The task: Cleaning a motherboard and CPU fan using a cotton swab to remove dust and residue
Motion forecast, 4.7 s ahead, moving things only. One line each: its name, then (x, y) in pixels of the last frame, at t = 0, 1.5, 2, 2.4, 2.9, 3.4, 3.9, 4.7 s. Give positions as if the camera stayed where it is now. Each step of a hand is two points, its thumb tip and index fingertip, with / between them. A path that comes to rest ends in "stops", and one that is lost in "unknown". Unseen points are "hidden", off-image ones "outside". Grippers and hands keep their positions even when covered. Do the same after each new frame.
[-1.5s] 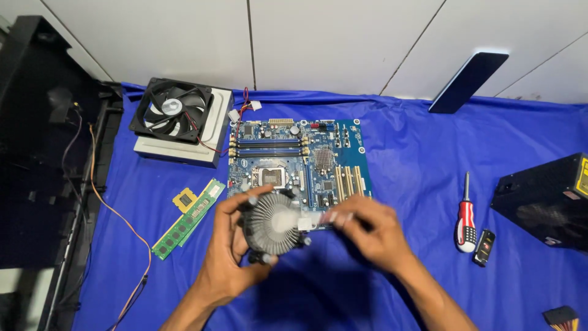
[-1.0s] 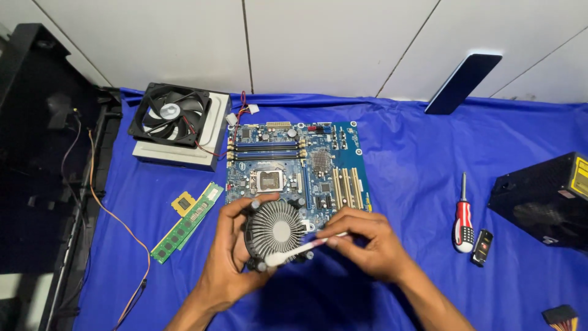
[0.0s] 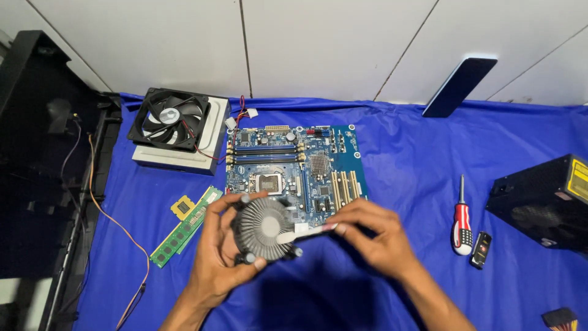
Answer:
white and pink toothbrush: (315, 231) (341, 189) (340, 187) (342, 188) (343, 181) (342, 181) (337, 184) (336, 190)
round CPU cooler fan: (266, 227) (165, 216) (144, 200) (140, 207) stops
green RAM stick: (186, 226) (186, 226) (186, 226) (196, 212) (186, 220) (164, 216) (144, 209) (108, 253)
left hand: (265, 263)/(243, 199) (181, 239)/(165, 174) (187, 226)/(184, 193) (204, 227)/(187, 210) (208, 228)/(191, 219) (200, 219)/(184, 214) (213, 213)/(202, 195) (281, 197)/(283, 172)
right hand: (335, 226)/(327, 224) (357, 196)/(350, 190) (357, 195)/(350, 186) (357, 195)/(352, 188) (359, 189)/(352, 183) (359, 190)/(351, 182) (357, 193)/(350, 185) (356, 199)/(349, 187)

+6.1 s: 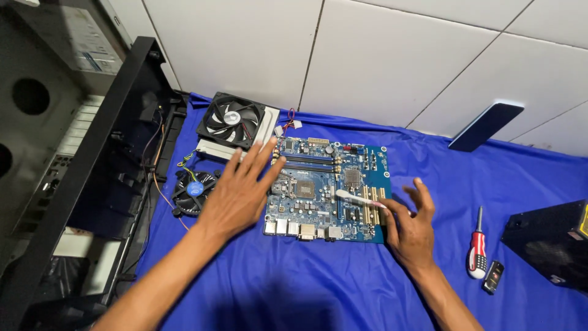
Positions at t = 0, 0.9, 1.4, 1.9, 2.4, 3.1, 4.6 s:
white and pink toothbrush: (365, 201) (324, 195) (303, 204) (302, 207) (336, 184) (335, 182) (331, 191)
left hand: (262, 189)/(286, 159) (292, 214)/(283, 177) (293, 233)/(280, 184) (299, 238)/(280, 183) stops
right hand: (385, 208)/(382, 199) (342, 235)/(332, 200) (302, 236)/(306, 215) (309, 244)/(307, 220) (360, 190)/(347, 180) (360, 186)/(346, 177) (354, 192)/(345, 189)

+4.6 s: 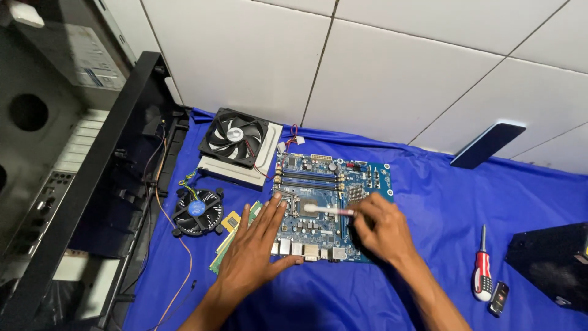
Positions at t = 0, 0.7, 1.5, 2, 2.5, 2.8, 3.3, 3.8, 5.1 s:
white and pink toothbrush: (334, 211) (335, 209) (296, 172) (290, 189) (316, 200) (335, 199) (336, 199) (320, 204) (306, 196)
left hand: (303, 261)/(284, 203) (302, 259)/(283, 202) (301, 260)/(282, 204) (284, 265)/(284, 202) (297, 259)/(283, 204) (303, 261)/(283, 203) (303, 260)/(283, 202) (303, 258)/(283, 201) (290, 260)/(283, 204)
right hand: (358, 213)/(349, 209) (361, 219)/(346, 211) (311, 201)/(300, 173) (285, 223)/(286, 211) (317, 236)/(318, 213) (342, 232)/(336, 205) (343, 233)/(339, 204) (321, 234)/(324, 212) (307, 225)/(309, 201)

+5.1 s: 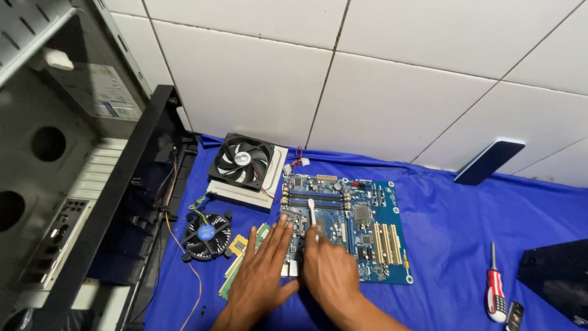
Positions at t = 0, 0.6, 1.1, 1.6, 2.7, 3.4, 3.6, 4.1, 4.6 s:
white and pink toothbrush: (313, 217) (341, 207) (342, 203) (325, 206) (353, 216) (385, 268) (374, 315) (364, 295) (374, 293)
left hand: (298, 284)/(291, 227) (311, 281)/(291, 225) (310, 280)/(290, 226) (312, 281)/(289, 226) (311, 282)/(291, 225) (338, 205)/(332, 173) (343, 183)/(333, 171) (347, 178)/(330, 180) (364, 159)/(347, 172)
right hand: (315, 247)/(316, 222) (347, 239)/(345, 216) (350, 236)/(346, 210) (326, 237)/(329, 214) (370, 243)/(362, 225) (393, 254)/(408, 263) (369, 290)/(391, 288) (367, 281)/(380, 265) (376, 277)/(387, 259)

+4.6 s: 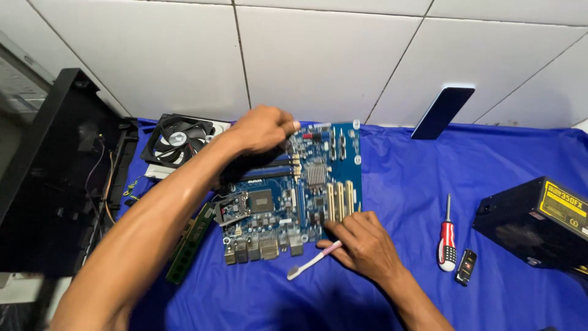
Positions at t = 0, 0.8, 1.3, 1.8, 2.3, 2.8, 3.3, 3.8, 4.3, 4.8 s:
white and pink toothbrush: (315, 259) (361, 218) (340, 204) (313, 205) (282, 204) (285, 224) (303, 241) (293, 213) (284, 194) (290, 205)
left hand: (300, 125)/(286, 141) (249, 183)/(245, 185) (249, 220)/(239, 193) (263, 250)/(255, 225) (258, 249)/(251, 225) (259, 252)/(252, 225) stops
right hand: (317, 243)/(327, 224) (358, 224)/(354, 222) (360, 207)/(352, 202) (343, 215)/(329, 199) (312, 214)/(294, 201) (306, 215)/(294, 216) (332, 242)/(319, 241) (333, 220)/(306, 212) (318, 199)/(300, 191) (318, 213)/(303, 203)

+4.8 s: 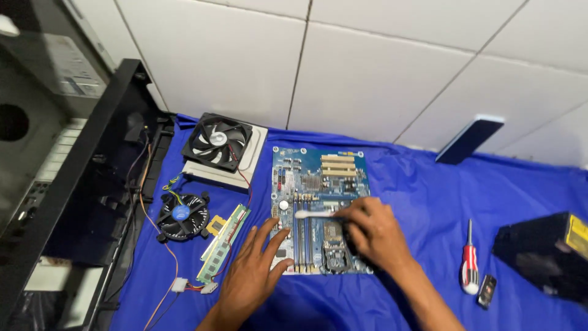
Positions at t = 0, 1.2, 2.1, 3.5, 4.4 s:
white and pink toothbrush: (323, 214) (323, 199) (320, 206) (323, 198) (324, 186)
left hand: (291, 260)/(288, 230) (281, 244)/(289, 228) stops
right hand: (351, 224)/(337, 214) (363, 217)/(339, 199) (331, 236)/(328, 223) (321, 232)/(324, 225) (329, 216)/(327, 198)

